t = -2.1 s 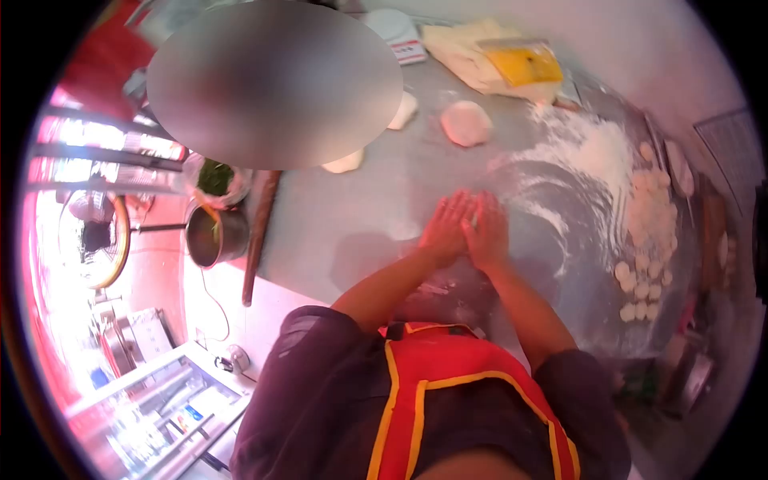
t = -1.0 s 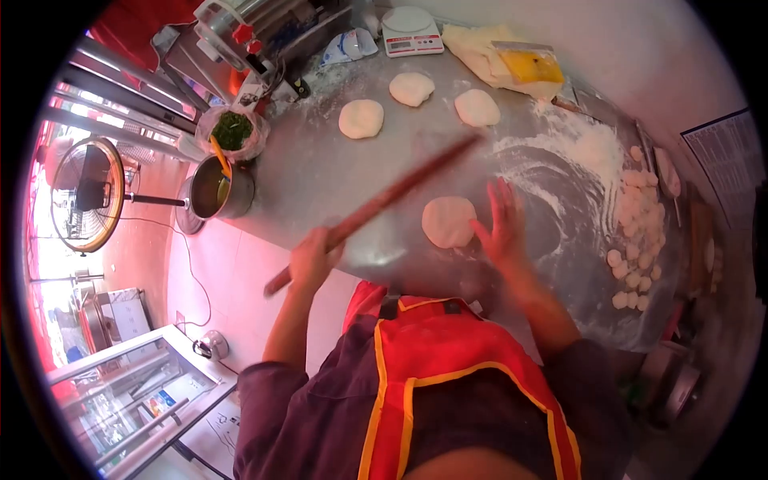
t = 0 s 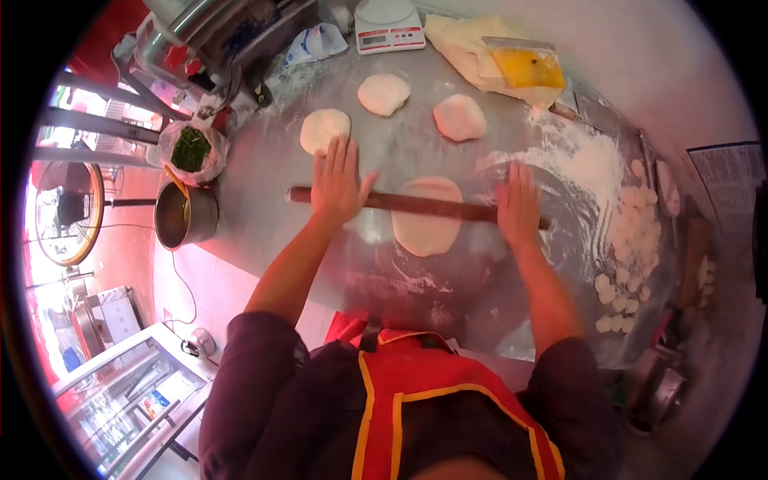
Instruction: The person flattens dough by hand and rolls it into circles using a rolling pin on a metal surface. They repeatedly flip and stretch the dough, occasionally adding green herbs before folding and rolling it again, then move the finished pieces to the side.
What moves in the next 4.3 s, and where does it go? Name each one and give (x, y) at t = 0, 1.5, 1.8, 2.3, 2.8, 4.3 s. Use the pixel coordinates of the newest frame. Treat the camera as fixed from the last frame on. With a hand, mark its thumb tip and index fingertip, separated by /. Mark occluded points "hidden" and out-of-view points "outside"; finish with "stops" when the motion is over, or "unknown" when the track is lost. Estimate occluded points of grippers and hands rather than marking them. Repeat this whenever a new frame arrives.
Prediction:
long wooden rolling pin: (420, 206) (357, 286) (396, 275) (410, 199) (402, 248) (363, 284)
piece of dough: (427, 216) (409, 241) (429, 229) (429, 229) (429, 229) (405, 240)
left hand: (371, 174)/(352, 141) (341, 288)/(342, 277) (365, 278)/(350, 247) (384, 155)/(364, 121) (361, 224)/(344, 194) (337, 292)/(339, 276)
right hand: (500, 189)/(515, 165) (416, 223)/(424, 215) (487, 278)/(497, 257) (499, 176)/(513, 151) (489, 245)/(504, 221) (418, 211)/(429, 209)

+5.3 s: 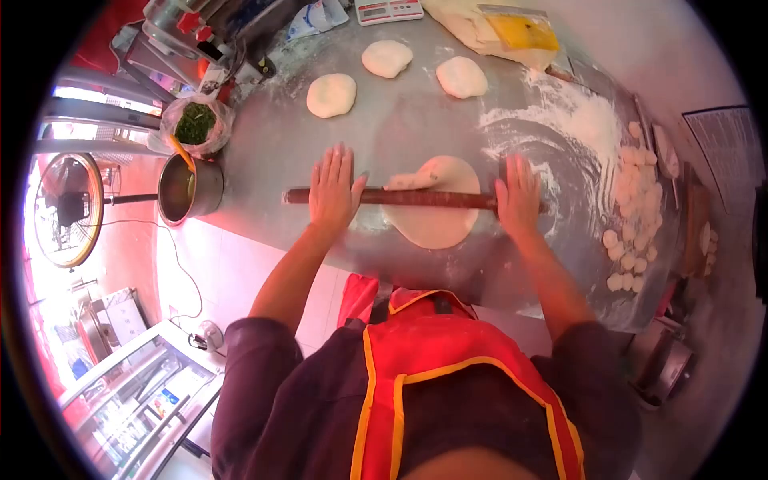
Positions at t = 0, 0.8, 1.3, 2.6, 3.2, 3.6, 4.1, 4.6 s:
long wooden rolling pin: (418, 198) (362, 161) (370, 156) (370, 156) (385, 211) (358, 206) (332, 187) (369, 219)
piece of dough: (433, 203) (429, 205) (352, 218) (445, 201) (442, 192) stops
left hand: (361, 184)/(347, 155) (303, 225)/(294, 213) (352, 208)/(371, 192) (407, 232)/(408, 236) (347, 244)/(339, 229) (316, 257)/(310, 232) (287, 253)/(282, 227) (313, 278)/(305, 265)
right hand: (493, 194)/(506, 166) (468, 217)/(485, 203) (399, 229)/(400, 192) (484, 190)/(500, 171) (468, 217)/(485, 183) (400, 135)/(401, 106) (375, 129)/(375, 97) (404, 153)/(400, 124)

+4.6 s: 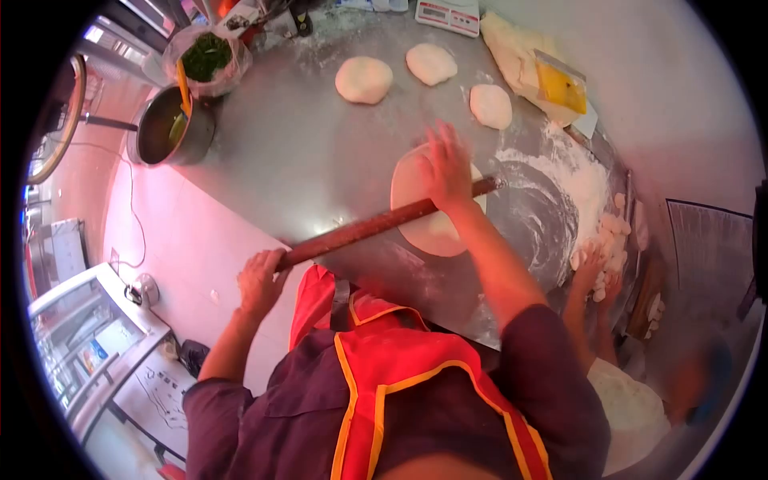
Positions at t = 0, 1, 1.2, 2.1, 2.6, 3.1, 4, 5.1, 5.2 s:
long wooden rolling pin: (374, 224) (378, 233) (371, 199) (363, 139) (363, 139) (363, 139) (381, 242) (378, 235) (392, 259)
piece of dough: (434, 202) (434, 202) (434, 202) (424, 205) (478, 179) (426, 238) (426, 226) stops
left hand: (290, 269)/(285, 252) (302, 284)/(289, 274) (291, 257)/(277, 248) (411, 203)/(429, 169) (473, 159)/(482, 154) (397, 235)/(398, 212) (314, 288)/(304, 275) (310, 297)/(295, 290) (323, 311)/(307, 303)
right hand: (425, 167)/(432, 137) (436, 204)/(442, 174) (415, 150)/(425, 119) (452, 250)/(461, 243) (531, 228)/(533, 221) (482, 232)/(500, 217) (440, 275)/(460, 246) (414, 193)/(418, 162) (436, 230)/(442, 200)

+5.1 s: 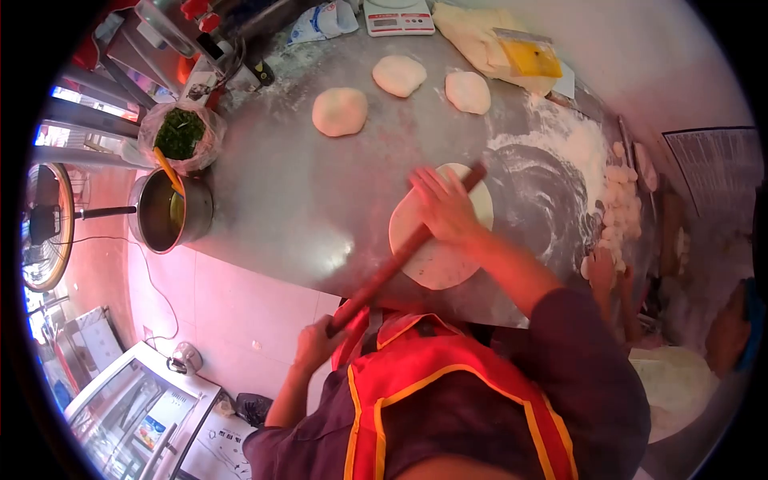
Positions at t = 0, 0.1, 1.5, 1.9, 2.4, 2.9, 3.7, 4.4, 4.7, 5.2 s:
long wooden rolling pin: (397, 260) (417, 279) (451, 208) (547, 195) (544, 193) (544, 193) (569, 215) (555, 229) (547, 239) (484, 274)
piece of dough: (440, 228) (440, 228) (440, 228) (442, 229) (427, 236) (261, 185) stops
piece of dough: (467, 91) (467, 91) (467, 91) (467, 91) (467, 91) (467, 91) (526, 154) (498, 216) (485, 241) (486, 232)
left hand: (349, 331)/(334, 328) (365, 340)/(348, 337) (389, 198)/(398, 171) (424, 219)/(409, 200) (384, 229)/(390, 224) (323, 154)/(308, 124) (532, 172)/(538, 149) (523, 230)/(530, 199) (503, 257)/(512, 235) (420, 237)/(423, 210)
right hand: (420, 208)/(415, 178) (451, 238)/(449, 207) (489, 250)/(497, 230) (531, 247)/(551, 236) (459, 228)/(458, 220) (494, 178)/(513, 164) (543, 278)/(553, 273) (537, 278)/(555, 268) (532, 293)/(547, 283) (507, 301)/(530, 285)

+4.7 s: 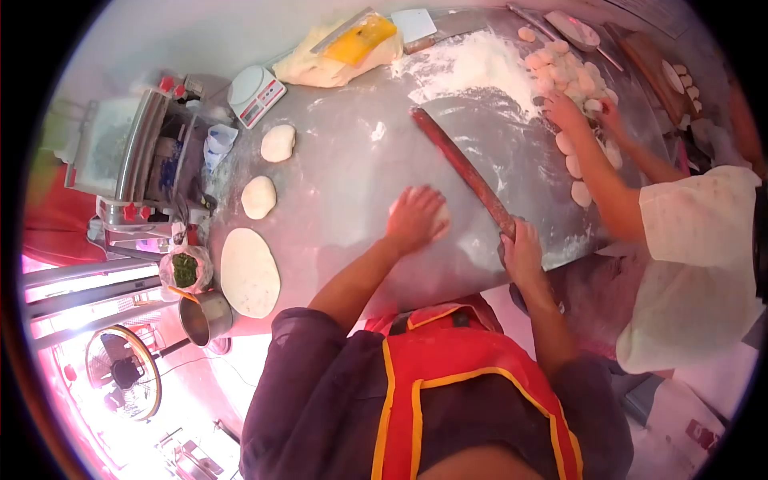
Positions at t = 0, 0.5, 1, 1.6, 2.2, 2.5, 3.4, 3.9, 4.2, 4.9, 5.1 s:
long wooden rolling pin: (473, 180) (416, 253) (421, 182) (405, 206) (383, 259) (394, 251) (397, 242) (302, 213) (282, 231) stops
piece of dough: (422, 218) (419, 210) (419, 210) (419, 210) (404, 221) (420, 215) (420, 215) (419, 205) (354, 263) (365, 183) (393, 155)
left hand: (444, 223)/(442, 198) (355, 252)/(342, 230) (366, 142)/(347, 118) (358, 191)/(342, 170) (369, 263)/(369, 263) (353, 270)/(348, 258) (342, 255)/(334, 237) (296, 285)/(283, 278) (370, 252)/(356, 239) (356, 163)/(341, 144) (384, 151)/(372, 130)
right hand: (504, 239)/(514, 220) (472, 263)/(484, 235) (475, 146)/(488, 124) (466, 188)/(476, 164) (359, 231)/(360, 225) (436, 218)/(443, 209) (455, 252)/(452, 226) (423, 194)/(433, 185) (371, 190)/(374, 170) (430, 196)/(429, 169) (418, 151)/(425, 148)

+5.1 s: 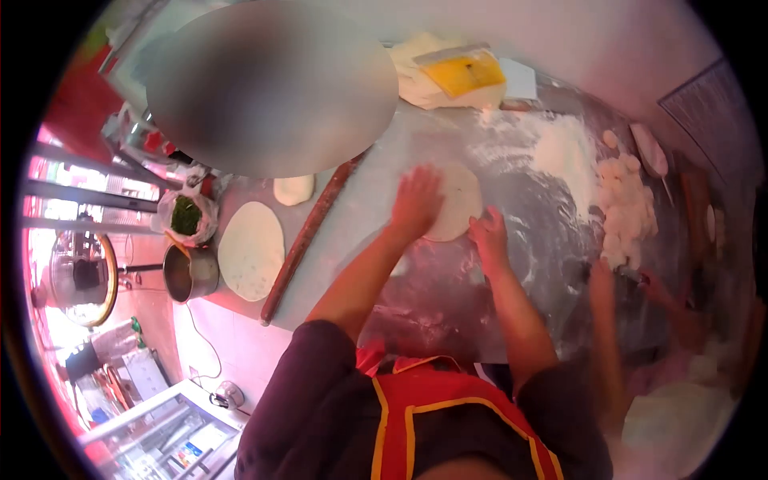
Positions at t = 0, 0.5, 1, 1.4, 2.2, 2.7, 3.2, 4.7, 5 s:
long wooden rolling pin: (306, 233) (306, 233) (316, 240) (407, 290) (440, 235) (415, 294) (433, 252) (429, 209) (416, 275)
piece of dough: (444, 202) (428, 262) (438, 257) (433, 250) stops
left hand: (441, 199)/(439, 172) (374, 259)/(358, 236) (317, 256)/(312, 245) (384, 299)/(390, 289) (394, 212)/(381, 177) (365, 287)/(351, 252) (387, 220)/(372, 187) (389, 155)/(374, 124) (358, 269)/(350, 243)
right hand: (476, 218)/(480, 214) (441, 253)/(450, 228) (419, 259)/(421, 231) (481, 287)/(487, 269) (500, 245)/(518, 222) (477, 319)/(494, 297) (496, 259)/(514, 237) (499, 177)/(511, 157) (473, 299)/(485, 276)

